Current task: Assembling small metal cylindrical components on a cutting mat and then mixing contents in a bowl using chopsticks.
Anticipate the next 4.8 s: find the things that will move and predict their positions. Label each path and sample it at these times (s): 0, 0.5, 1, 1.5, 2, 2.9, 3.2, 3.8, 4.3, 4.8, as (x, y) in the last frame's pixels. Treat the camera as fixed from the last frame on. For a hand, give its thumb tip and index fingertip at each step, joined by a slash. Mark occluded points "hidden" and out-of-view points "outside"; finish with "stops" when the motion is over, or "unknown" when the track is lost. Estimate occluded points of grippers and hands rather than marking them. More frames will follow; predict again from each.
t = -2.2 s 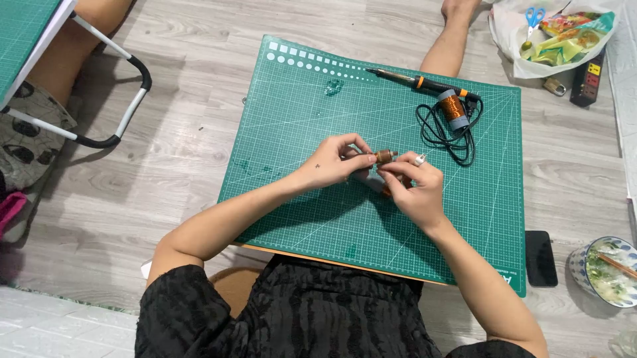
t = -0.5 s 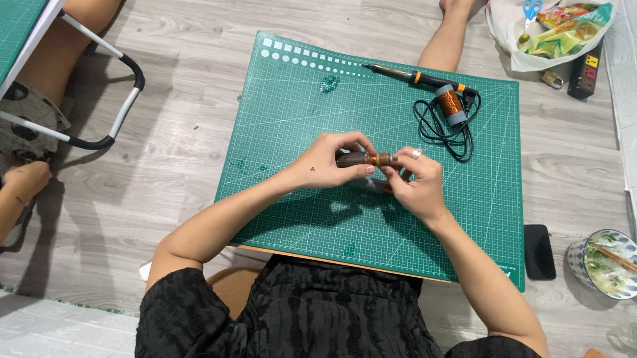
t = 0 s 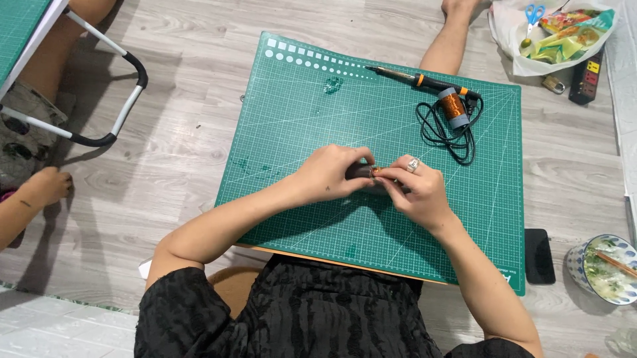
motor armature with copper windings: (366, 171) (371, 161) (370, 178) (367, 167) (371, 154) (370, 154) (370, 160) (370, 162) (369, 160) (360, 150)
left hand: (369, 180)/(370, 165) (372, 168)/(371, 157) (374, 187)/(374, 175) (372, 177)/(374, 160) (372, 159)/(373, 152) (375, 165)/(372, 152) (373, 168)/(373, 154) (375, 169)/(375, 157) (374, 168)/(373, 156) (369, 157)/(367, 146)

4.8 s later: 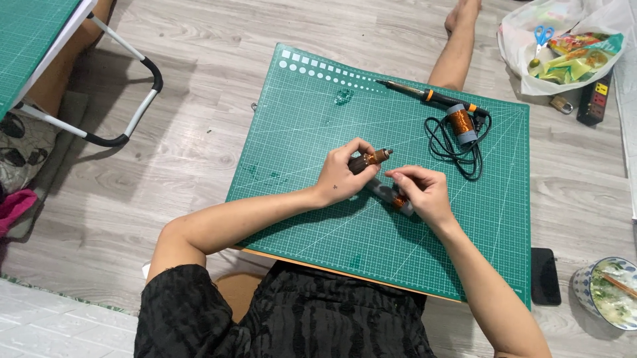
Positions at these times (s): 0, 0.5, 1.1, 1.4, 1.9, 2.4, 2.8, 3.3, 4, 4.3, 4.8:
motor armature with copper windings: (368, 160) (366, 157) (376, 166) (377, 164) (382, 188) (378, 182) (378, 164) (386, 190) (382, 174) (381, 165) (380, 162)
gray tube spool with copper wire: (391, 196) (398, 201) (402, 202) (402, 202) (407, 189) (399, 175) (402, 175) (406, 174) (404, 178) stops
left hand: (376, 167)/(375, 156) (376, 163)/(372, 153) (383, 173)/(382, 161) (389, 171)/(385, 157) (389, 197)/(390, 182) (384, 191)/(387, 167) (382, 171)/(380, 150) (385, 197)/(394, 174) (385, 182)/(386, 152) (386, 173)/(387, 149) (385, 168)/(388, 155)

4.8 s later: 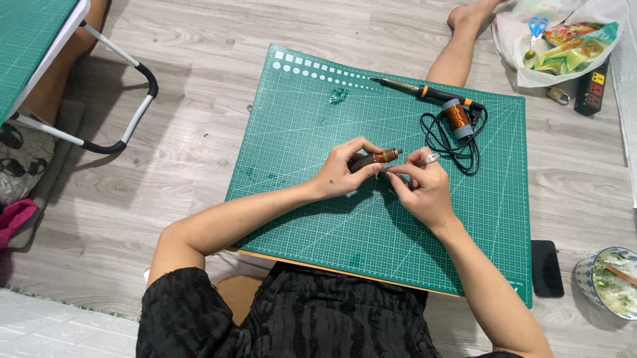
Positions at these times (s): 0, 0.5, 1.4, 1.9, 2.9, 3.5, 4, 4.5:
motor armature with copper windings: (374, 159) (385, 191) (375, 166) (379, 180) (381, 191) (377, 171) (377, 162) (375, 157)
gray tube spool with copper wire: (397, 179) (396, 176) (406, 180) (406, 179) (396, 168) (389, 167) (408, 184) (406, 171)
left hand: (380, 165)/(382, 152) (386, 197)/(389, 186) (382, 172)/(378, 154) (383, 188)/(382, 170) (384, 199)/(390, 176) (383, 182)/(381, 158) (386, 166)/(383, 149) (382, 159)/(384, 146)
right hand: (391, 172)/(390, 173) (398, 169)/(396, 166) (392, 175)/(393, 176) (405, 181)/(392, 173) (395, 175)/(399, 177) stops

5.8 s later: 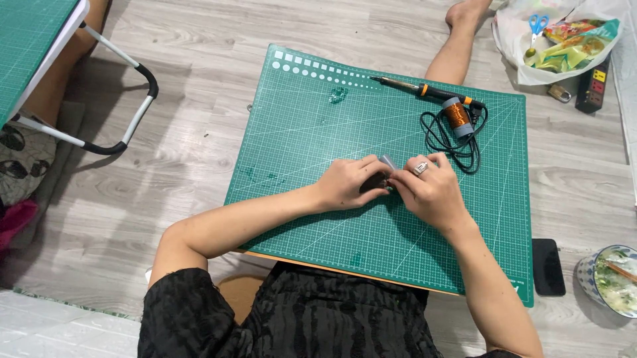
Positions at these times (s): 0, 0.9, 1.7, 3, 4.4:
motor armature with copper windings: (377, 182) (381, 179) (377, 166) (377, 167) (376, 179)
gray tube spool with copper wire: (391, 166) (395, 169) hidden (396, 187) (389, 173)
left hand: (387, 191)/(390, 168) (387, 185)/(391, 170) (383, 173)/(380, 151) (383, 176)/(378, 137) (383, 188)/(387, 153)

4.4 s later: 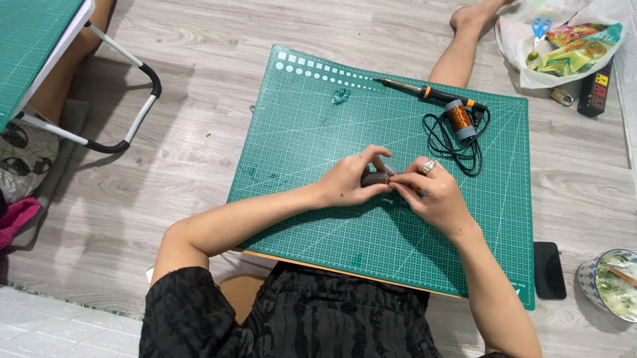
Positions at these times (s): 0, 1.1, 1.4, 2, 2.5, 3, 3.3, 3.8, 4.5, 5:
motor armature with copper windings: (379, 179) (376, 162) (379, 160) (380, 162) (380, 162) (384, 181) (385, 198) (382, 169) (385, 194) (387, 192)
gray tube spool with copper wire: (393, 173) (390, 177) (390, 177) (390, 177) (390, 177) (397, 170) (393, 173) (399, 187) (399, 187) (393, 182)
left hand: (387, 188)/(390, 154) (385, 164)/(383, 153) (384, 162)/(383, 152) (386, 165)/(384, 154) (385, 163)/(383, 153) (389, 186)/(391, 174) (388, 210)/(392, 187) (389, 173)/(390, 159) (390, 203)/(394, 182) (391, 205)/(394, 173)
right hand: (395, 182)/(395, 182) (397, 174)/(388, 174) (396, 178)/(390, 179) (397, 179)/(392, 181) (398, 178)/(392, 182) (408, 179)/(398, 177) stops

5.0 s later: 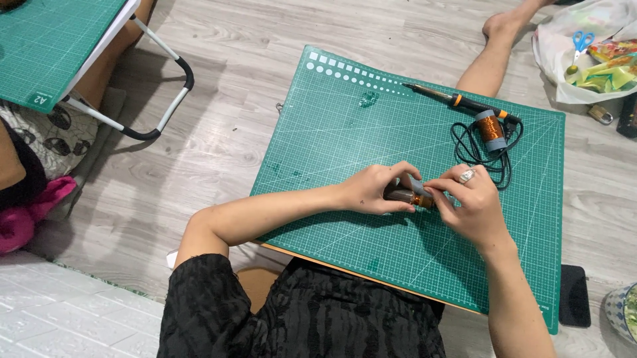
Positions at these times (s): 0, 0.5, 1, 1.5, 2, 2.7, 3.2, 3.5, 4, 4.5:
motor armature with copper windings: (409, 197) (406, 172) (409, 185) (407, 201) (405, 177) (404, 164) (408, 197) (407, 196) (401, 184) (401, 161)
left hand: (413, 211)/(418, 179) (413, 178)/(413, 163) (412, 192)/(417, 178) (410, 215)/(415, 186) (410, 184)/(408, 165) (407, 166)/(407, 156) (412, 208)/(417, 180) (412, 209)/(416, 182) (412, 193)/(415, 182) (402, 160)/(403, 153)
right hand: (430, 182)/(429, 187) (432, 183)/(421, 185) (436, 186)/(423, 179) (425, 180)/(423, 181) (420, 178)/(419, 181) (431, 185)/(420, 182) (426, 177)/(426, 179) (424, 179)/(427, 181) (419, 180)/(422, 182) (426, 182)/(413, 182)

